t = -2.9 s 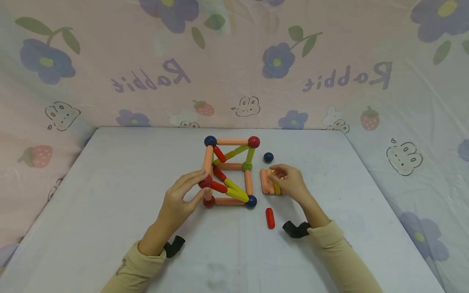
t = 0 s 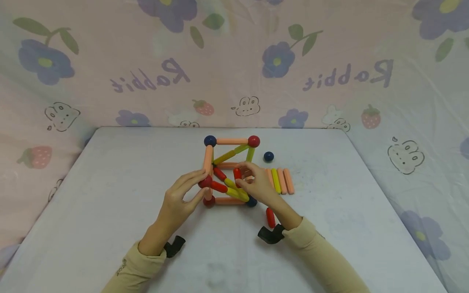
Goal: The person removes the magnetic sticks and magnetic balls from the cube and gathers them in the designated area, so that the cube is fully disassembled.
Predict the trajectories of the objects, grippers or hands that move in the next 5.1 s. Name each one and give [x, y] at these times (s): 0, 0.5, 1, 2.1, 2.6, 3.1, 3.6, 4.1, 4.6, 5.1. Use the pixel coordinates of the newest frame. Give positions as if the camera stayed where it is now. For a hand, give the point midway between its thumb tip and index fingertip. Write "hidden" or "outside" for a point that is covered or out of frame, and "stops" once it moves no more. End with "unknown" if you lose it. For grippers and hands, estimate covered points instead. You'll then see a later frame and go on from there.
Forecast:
magnetic stick-and-ball cube: [229, 173] [229, 173] [229, 173] [229, 173] [229, 173] [229, 173] [228, 172] [228, 172] [224, 170] [218, 169]
short red magnetic stick: [237, 176] [252, 188] [268, 200] [277, 219] stops
red magnetic ball: [205, 181] [205, 181] [205, 181] [205, 181] [205, 181] [205, 181] [204, 180] [203, 181] [206, 186] [213, 189]
long peach magnetic stick: [208, 160] [208, 160] [208, 160] [208, 160] [208, 160] [208, 160] [207, 159] [207, 160] [203, 164] [201, 169]
left hand: [208, 185] [208, 185] [208, 185] [208, 185] [206, 180] [197, 142] [212, 134] [213, 137] [204, 141] [193, 148]
right hand: [237, 174] [251, 188] [267, 199] [277, 215] [264, 205] [226, 188] [206, 181] [204, 183] [206, 187] [212, 190]

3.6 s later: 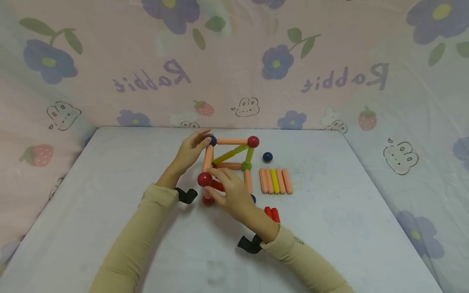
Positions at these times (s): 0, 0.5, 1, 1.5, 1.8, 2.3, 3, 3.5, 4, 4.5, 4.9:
magnetic stick-and-ball cube: [228, 172] [228, 171] [224, 169] [218, 168] [214, 168] [211, 171] stops
red magnetic ball: [204, 179] [204, 180] [207, 185] [213, 187] [221, 185] [234, 178] [241, 174] [241, 175] [238, 173] stops
long peach magnetic stick: [208, 159] [208, 160] [204, 164] [202, 168] [204, 169] [210, 172] [216, 172] stops
long peach magnetic stick: [207, 193] [207, 194] [209, 197] [214, 199] [221, 195] [232, 190] [237, 187] [237, 187] hidden hidden hidden
short lime green magnetic stick: hidden hidden hidden hidden [212, 183] [219, 181] [224, 179] stops
long peach magnetic stick: hidden hidden hidden [201, 180] [200, 180] [203, 186] [209, 188] stops
left hand: [212, 135] [213, 137] [205, 141] [194, 147] [189, 153] [188, 166] [192, 174] stops
right hand: [207, 180] [204, 182] [207, 186] [213, 189] [219, 187] [231, 179] [236, 175] [235, 176] [236, 174] stops

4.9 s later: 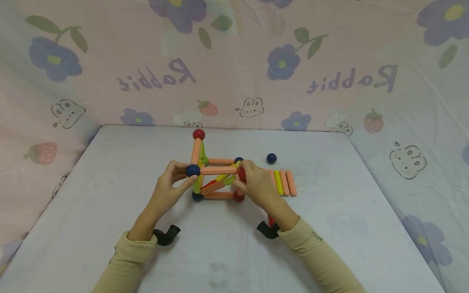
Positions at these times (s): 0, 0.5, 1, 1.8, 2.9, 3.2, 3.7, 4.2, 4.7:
red magnetic ball: [242, 173] [243, 174] [243, 174] [248, 175] [245, 169] [248, 168] [251, 167] [280, 159] [287, 156]
right hand: [242, 174] [242, 173] [241, 173] [243, 173] [242, 169] [245, 167] [247, 167] [275, 159] [287, 156]

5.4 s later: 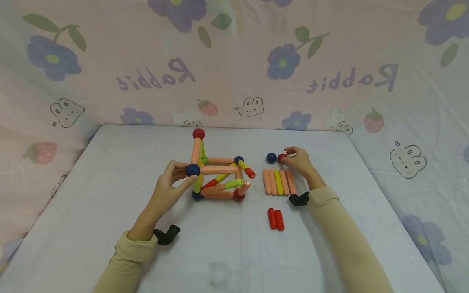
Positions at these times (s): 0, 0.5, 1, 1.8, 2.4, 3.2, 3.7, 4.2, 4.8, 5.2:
long peach magnetic stick: [218, 169] [218, 169] [214, 170] [259, 168] [298, 176] [298, 182] stops
long peach magnetic stick: [244, 188] [244, 188] [244, 188] [244, 188] [244, 188] [244, 188] [244, 188] [244, 187] [262, 178] [293, 166]
right hand: [286, 154] [255, 154] [209, 174] [252, 164] [300, 173] [301, 179] [262, 184] [242, 193] [258, 182] [292, 172]

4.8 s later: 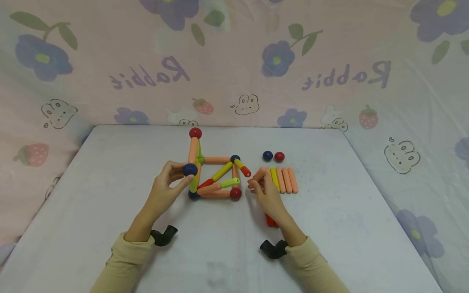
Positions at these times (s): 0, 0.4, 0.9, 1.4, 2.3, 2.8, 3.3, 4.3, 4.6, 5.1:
long peach magnetic stick: [258, 177] [289, 164] [301, 173] [298, 178] stops
short lime green magnetic stick: [229, 182] [229, 182] [229, 182] [229, 182] [229, 182] [229, 182] [230, 184] [264, 194] [282, 200] [282, 216]
right hand: [254, 181] [289, 169] [306, 178] [303, 181] [279, 178] [234, 194] [227, 183] [262, 195] [280, 201] [282, 215]

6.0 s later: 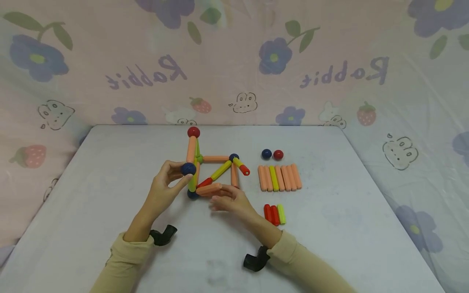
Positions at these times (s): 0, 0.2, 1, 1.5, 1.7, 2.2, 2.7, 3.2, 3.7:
long peach magnetic stick: [210, 189] [209, 189] [211, 187] [225, 195] [234, 193] [257, 187] [288, 170] [304, 171] [302, 175]
right hand: [215, 193] [205, 192] [205, 189] [217, 198] [227, 195] [252, 187] [288, 172] [308, 176] [306, 178]

